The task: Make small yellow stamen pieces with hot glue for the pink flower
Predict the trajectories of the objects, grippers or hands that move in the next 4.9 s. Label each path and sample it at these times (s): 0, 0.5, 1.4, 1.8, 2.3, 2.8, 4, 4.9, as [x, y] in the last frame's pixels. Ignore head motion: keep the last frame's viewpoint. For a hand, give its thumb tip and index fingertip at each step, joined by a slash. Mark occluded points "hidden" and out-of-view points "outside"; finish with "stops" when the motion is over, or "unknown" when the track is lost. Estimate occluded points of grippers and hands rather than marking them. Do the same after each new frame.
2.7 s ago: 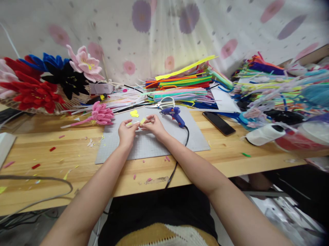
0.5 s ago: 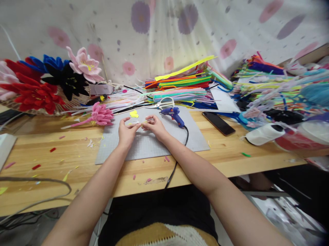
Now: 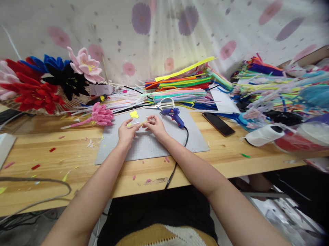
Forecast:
left hand: [142, 124]/[133, 119] [142, 125]/[129, 122] [143, 124]/[134, 116] [147, 120]/[141, 115] [148, 121]/[139, 117] [149, 122]/[136, 118] [147, 122]/[135, 120] [148, 121]/[140, 118]
right hand: [143, 123]/[148, 119] [142, 123]/[148, 120] [140, 128]/[145, 121] [145, 122]/[151, 117] [148, 121]/[154, 116] [149, 122]/[154, 116] [148, 124]/[153, 118] [148, 125]/[152, 119]

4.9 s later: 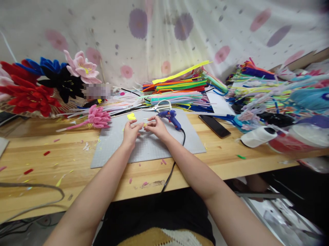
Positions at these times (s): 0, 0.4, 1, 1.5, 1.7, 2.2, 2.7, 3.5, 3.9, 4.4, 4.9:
blue hot glue gun: [170, 116] [170, 116] [170, 116] [170, 116] [170, 116] [170, 116] [170, 116] [170, 116] [169, 115] [161, 121] [161, 121]
left hand: [145, 123]/[137, 121] [144, 124]/[136, 122] [145, 124]/[134, 125] [145, 124]/[134, 125] [143, 120]/[136, 125] [145, 125]/[134, 124] stops
right hand: [145, 127]/[149, 121] [145, 125]/[150, 120] [144, 126]/[148, 121] [143, 129]/[147, 122] [144, 128]/[148, 122] [144, 129]/[148, 122] [144, 130]/[148, 123] [162, 133]/[166, 132] [163, 118]/[166, 119] [156, 126]/[160, 130] [156, 126]/[158, 129]

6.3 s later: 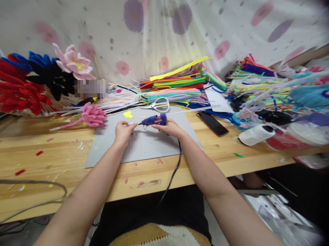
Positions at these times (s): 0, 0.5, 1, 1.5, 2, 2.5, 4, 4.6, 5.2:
blue hot glue gun: [158, 120] [165, 114] [167, 114] stops
small yellow stamen strip: [137, 124] [137, 124] [135, 123] [138, 125] [140, 123] [142, 127] [148, 128] [145, 127] [144, 126]
left hand: [137, 124]/[128, 123] [138, 124]/[127, 122] [136, 122]/[124, 121] [139, 124]/[127, 123] [141, 122]/[131, 124] [143, 126]/[133, 120] [131, 120]/[124, 119] [144, 129]/[141, 118] [143, 128]/[138, 119]
right hand: [152, 126]/[154, 128] [158, 118]/[162, 123] [160, 117]/[166, 118] [146, 131]/[150, 128] [143, 129]/[144, 130] [143, 130]/[142, 131] [147, 123]/[147, 129] [145, 123]/[148, 133] [146, 123]/[145, 126]

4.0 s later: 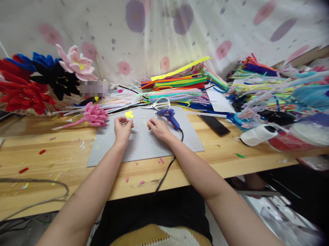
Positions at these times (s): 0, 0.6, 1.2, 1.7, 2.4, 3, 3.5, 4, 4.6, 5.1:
left hand: [133, 120]/[125, 119] [145, 129]/[142, 118] [144, 128]/[139, 118] [143, 124]/[133, 120] [143, 125]/[132, 120] [142, 123]/[135, 118] [136, 117]/[131, 114] [127, 113]/[128, 113] [122, 111]/[122, 112] [120, 111]/[120, 113]
right hand: [148, 123]/[148, 129] [146, 123]/[149, 133] [147, 123]/[146, 125] [146, 125]/[145, 125] [144, 127]/[144, 128] [153, 122]/[153, 125] [146, 117]/[150, 124] [138, 105]/[135, 104] [114, 86]/[113, 85] [104, 84]/[109, 82]

